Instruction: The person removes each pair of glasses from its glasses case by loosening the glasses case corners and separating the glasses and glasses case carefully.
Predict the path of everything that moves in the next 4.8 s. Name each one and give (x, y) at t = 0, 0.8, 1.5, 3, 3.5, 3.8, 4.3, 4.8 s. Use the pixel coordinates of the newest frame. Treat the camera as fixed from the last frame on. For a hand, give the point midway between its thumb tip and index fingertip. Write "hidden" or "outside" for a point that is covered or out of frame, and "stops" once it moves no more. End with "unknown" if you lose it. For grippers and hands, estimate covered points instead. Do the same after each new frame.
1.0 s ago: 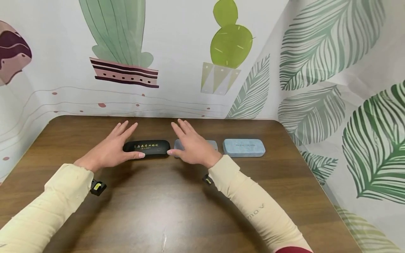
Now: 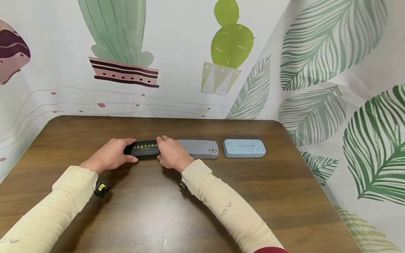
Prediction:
black glasses case with gold lettering: (146, 149) (146, 150) (144, 149) (137, 175) (137, 181) stops
left hand: (137, 150) (137, 153) (134, 151) (127, 178) (128, 185) (128, 187) (128, 187) (128, 183)
right hand: (159, 148) (163, 153) (161, 153) (159, 179) (160, 186) stops

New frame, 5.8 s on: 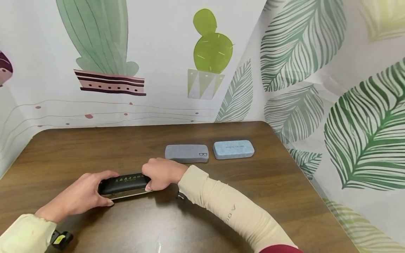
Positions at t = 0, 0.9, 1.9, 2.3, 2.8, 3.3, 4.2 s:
right hand: (151, 186) (149, 179) (127, 198) (131, 191) (135, 193) (134, 192) (128, 194)

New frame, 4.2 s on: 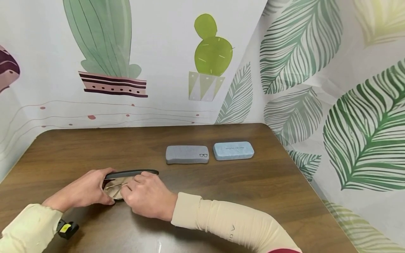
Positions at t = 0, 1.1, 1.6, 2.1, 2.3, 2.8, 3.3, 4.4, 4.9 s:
gold wire-frame glasses: (123, 187) (121, 203) (120, 211) (120, 218) (121, 221) (122, 224) (123, 224) (128, 225) (128, 225)
right hand: (129, 192) (129, 208) (126, 215) (128, 222) (129, 224) (130, 226) (131, 224) (130, 209) (143, 176)

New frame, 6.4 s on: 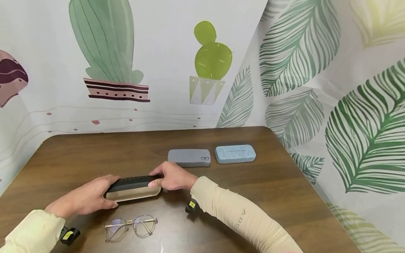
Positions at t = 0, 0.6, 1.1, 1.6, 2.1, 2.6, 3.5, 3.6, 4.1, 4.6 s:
black glasses case with gold lettering: (133, 189) (132, 186) (133, 186) (135, 183) (134, 171) (134, 166) (136, 162) stops
left hand: (121, 192) (121, 192) (120, 193) (121, 191) (122, 178) (122, 172) (124, 166) (128, 164) (152, 157) (169, 156)
right hand: (149, 182) (149, 185) (151, 191) (153, 188) (152, 176) (151, 172) (147, 165) (148, 164) (169, 160) (189, 157)

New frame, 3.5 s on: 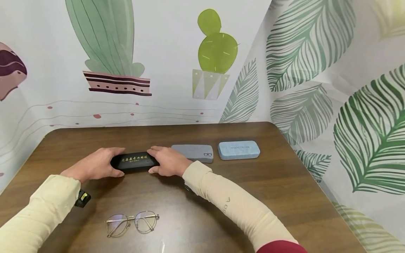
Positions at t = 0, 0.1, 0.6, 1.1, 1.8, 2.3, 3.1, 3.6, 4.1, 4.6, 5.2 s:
gray glasses case: (193, 153) (193, 153) (193, 153) (193, 153) (192, 153) (194, 153) (197, 165) (199, 173) (199, 178) stops
left hand: (125, 162) (129, 159) (154, 153) (171, 152) (181, 155) (183, 155) (184, 166) (184, 175) (184, 180) stops
right hand: (149, 161) (150, 160) (171, 156) (191, 153) (207, 153) (210, 152) (214, 164) (214, 172) (213, 177) (214, 176) (213, 173)

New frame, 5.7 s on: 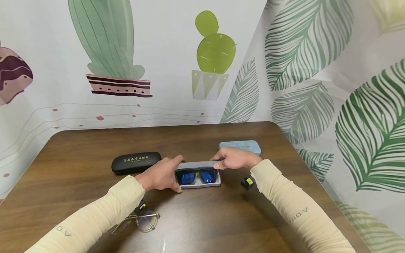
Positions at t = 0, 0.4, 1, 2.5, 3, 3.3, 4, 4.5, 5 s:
blue-lens sunglasses: (197, 176) (197, 176) (197, 176) (197, 176) (194, 176) (195, 172) (199, 174) (201, 177) (204, 183)
right hand: (212, 167) (212, 161) (208, 166) (195, 179) (199, 176) (201, 176) (202, 172) (203, 172) (206, 177)

